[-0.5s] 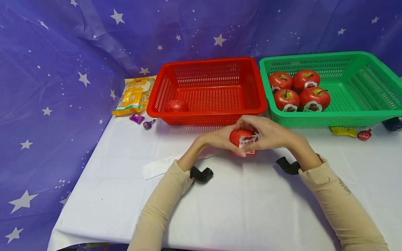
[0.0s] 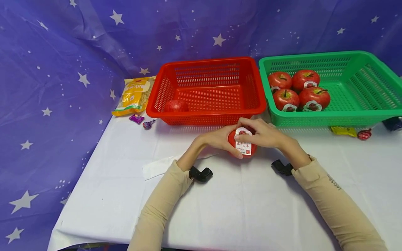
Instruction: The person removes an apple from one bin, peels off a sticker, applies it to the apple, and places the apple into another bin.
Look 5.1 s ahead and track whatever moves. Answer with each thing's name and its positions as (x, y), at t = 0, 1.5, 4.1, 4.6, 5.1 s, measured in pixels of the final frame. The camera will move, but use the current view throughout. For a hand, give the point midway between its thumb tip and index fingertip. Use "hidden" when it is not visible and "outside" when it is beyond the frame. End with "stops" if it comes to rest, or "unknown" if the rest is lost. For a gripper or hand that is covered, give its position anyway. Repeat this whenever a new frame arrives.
red apple: (242, 142) (253, 151) hidden hidden (333, 80)
white fruit sticker: (243, 141) (253, 154) hidden hidden (331, 84)
left hand: (246, 146) (254, 157) (286, 99) (203, 83) (162, 105)
right hand: (237, 137) (257, 156) unknown

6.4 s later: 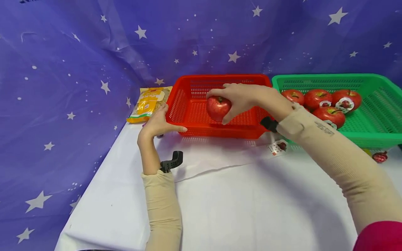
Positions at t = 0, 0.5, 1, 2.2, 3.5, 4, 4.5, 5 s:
red apple: (219, 107) (253, 181) (256, 181) (267, 182) (267, 182) (267, 182) (269, 183) (259, 160)
white fruit sticker: (278, 147) (278, 147) (278, 147) (260, 147) (274, 134) (271, 143) (281, 144) (268, 153)
white sticker backing strip: (217, 161) (217, 161) hidden (212, 164) (201, 160) stops
left hand: (175, 115) (177, 115) (255, 170) (261, 151) (255, 142) (269, 147) (272, 188) (262, 153)
right hand: (216, 116) (246, 187) (269, 154) (261, 156) (278, 142) (272, 146) (283, 142) (265, 151)

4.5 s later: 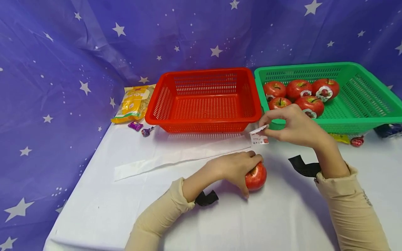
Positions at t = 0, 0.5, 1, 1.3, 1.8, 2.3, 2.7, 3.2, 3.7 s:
red apple: (251, 174) (241, 152) (240, 149) (239, 149) (242, 151) (242, 151) (242, 150) (242, 150) hidden
white fruit sticker: (259, 135) (248, 145) (248, 146) (244, 147) (243, 150) (244, 154) (243, 149) (244, 150) hidden
left hand: (254, 178) (244, 145) (243, 141) (240, 139) (247, 147) stops
right hand: (261, 133) (246, 143) (247, 148) (246, 146) (243, 141) (241, 144) (236, 146) (239, 137) unknown

